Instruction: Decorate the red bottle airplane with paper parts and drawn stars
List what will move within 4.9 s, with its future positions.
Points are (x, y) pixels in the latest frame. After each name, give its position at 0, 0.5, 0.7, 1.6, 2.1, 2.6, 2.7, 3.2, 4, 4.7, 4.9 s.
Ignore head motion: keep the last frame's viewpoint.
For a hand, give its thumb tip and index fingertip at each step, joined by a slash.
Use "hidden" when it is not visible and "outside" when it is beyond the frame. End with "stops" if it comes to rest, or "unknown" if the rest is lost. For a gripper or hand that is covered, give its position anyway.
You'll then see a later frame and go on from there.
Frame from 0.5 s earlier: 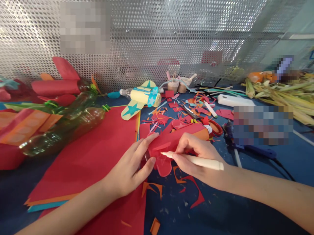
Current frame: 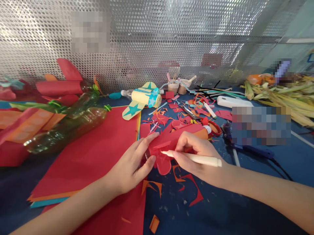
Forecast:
right hand: (171, 156)/(183, 157) (170, 157)/(183, 158) (170, 157)/(183, 158) (170, 155)/(184, 157) (171, 155)/(185, 156) (172, 157)/(187, 157) (172, 156)/(187, 157) (178, 152)/(191, 155) stops

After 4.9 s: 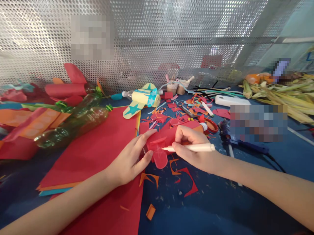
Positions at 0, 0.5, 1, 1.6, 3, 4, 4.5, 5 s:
white marker pen: (189, 148) (189, 147) (190, 146) (190, 147) (183, 155) stops
right hand: (171, 146)/(183, 147) (171, 145)/(184, 146) (171, 144)/(183, 146) (171, 146)/(183, 146) (165, 156)/(177, 155) stops

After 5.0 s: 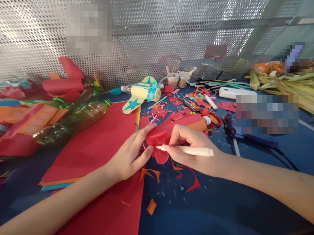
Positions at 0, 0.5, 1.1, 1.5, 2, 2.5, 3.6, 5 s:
white marker pen: (185, 150) (185, 150) (186, 149) (186, 148) (186, 148) (187, 148) (190, 145) (188, 146)
right hand: (166, 150)/(179, 150) (166, 150)/(180, 149) (166, 149)/(181, 148) (167, 149)/(181, 148) (167, 149)/(181, 148) (168, 150)/(182, 148) (171, 142)/(187, 145) (168, 145)/(185, 146)

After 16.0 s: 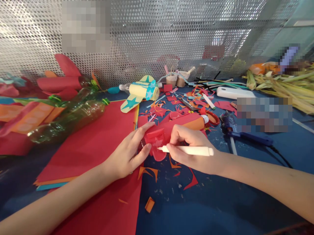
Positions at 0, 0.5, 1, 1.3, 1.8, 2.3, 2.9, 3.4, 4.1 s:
white marker pen: (185, 150) (186, 148) (188, 148) (186, 149) (186, 148) (185, 151) (187, 149) (186, 148) (190, 141)
right hand: (166, 149)/(180, 150) (167, 147)/(180, 148) (167, 146)/(181, 147) (167, 148)/(180, 149) (166, 147)/(180, 149) (166, 149)/(179, 150) (167, 148)/(180, 149) (168, 146)/(182, 147) (171, 139)/(186, 143)

